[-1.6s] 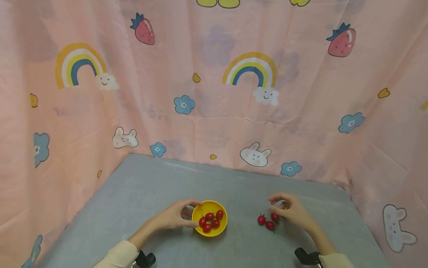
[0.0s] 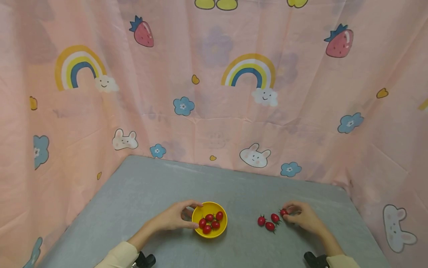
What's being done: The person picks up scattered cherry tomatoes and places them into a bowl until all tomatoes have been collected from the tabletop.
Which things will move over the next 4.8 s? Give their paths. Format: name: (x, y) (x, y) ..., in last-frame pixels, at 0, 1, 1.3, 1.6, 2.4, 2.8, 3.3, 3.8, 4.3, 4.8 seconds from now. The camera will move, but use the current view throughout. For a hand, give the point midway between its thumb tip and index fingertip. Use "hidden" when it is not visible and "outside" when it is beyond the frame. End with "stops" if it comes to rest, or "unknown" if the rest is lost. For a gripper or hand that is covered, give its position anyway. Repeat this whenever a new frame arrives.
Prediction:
red cherry tomato: (284, 213) (282, 207) (275, 204) (266, 201) (244, 200) (236, 201) (224, 202) (214, 210) stops
right hand: (287, 212) (285, 205) (279, 203) (270, 201) (248, 200) (241, 200) (229, 202) (221, 203) (237, 202) (259, 203)

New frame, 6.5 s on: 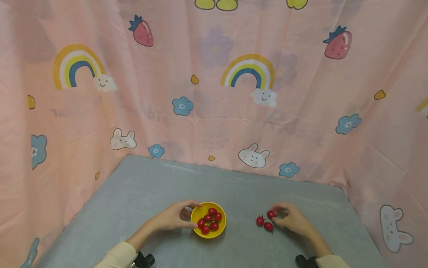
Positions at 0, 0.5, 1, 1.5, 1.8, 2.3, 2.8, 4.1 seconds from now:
red cherry tomato: (272, 214) (272, 213) (273, 211) (268, 203) (261, 201) (246, 200) (232, 200) (210, 207)
right hand: (275, 214) (275, 212) (277, 210) (272, 202) (265, 201) (250, 200) (237, 201) (214, 206)

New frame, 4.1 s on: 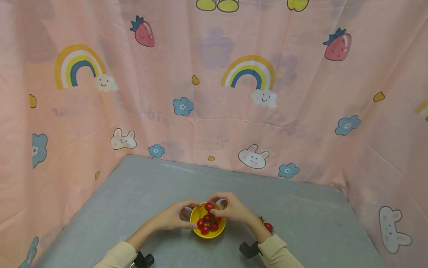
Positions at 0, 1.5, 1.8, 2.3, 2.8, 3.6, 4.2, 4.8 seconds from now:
red cherry tomato: (209, 207) (199, 216) stops
red cherry tomato: (269, 226) (269, 226) (269, 226) (269, 226) (268, 226) (271, 220) (267, 213) (253, 207)
right hand: (214, 206) (254, 208) (263, 209) (273, 219) (272, 225) (275, 221) (271, 214) (258, 208)

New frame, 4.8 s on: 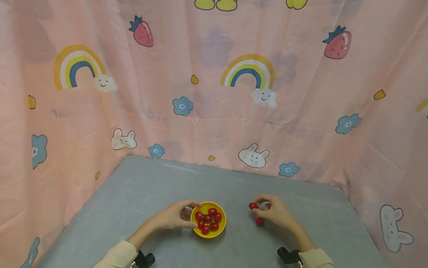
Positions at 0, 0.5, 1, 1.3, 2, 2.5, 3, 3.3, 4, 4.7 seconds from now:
red cherry tomato: (253, 206) (242, 202) (231, 201) (223, 202) (212, 204) (208, 215) stops
right hand: (258, 207) (247, 203) (236, 202) (228, 203) (217, 205) (222, 204) (238, 206) (250, 207) (265, 215) (262, 219)

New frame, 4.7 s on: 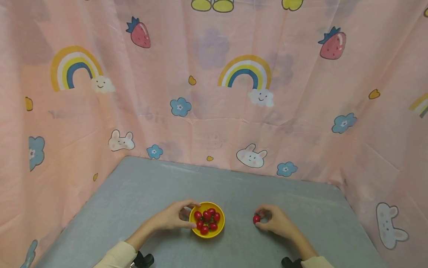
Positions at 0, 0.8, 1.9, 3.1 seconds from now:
red cherry tomato: (257, 219) (254, 214) (234, 209) (219, 217)
right hand: (260, 218) (257, 214) (238, 209) (224, 217)

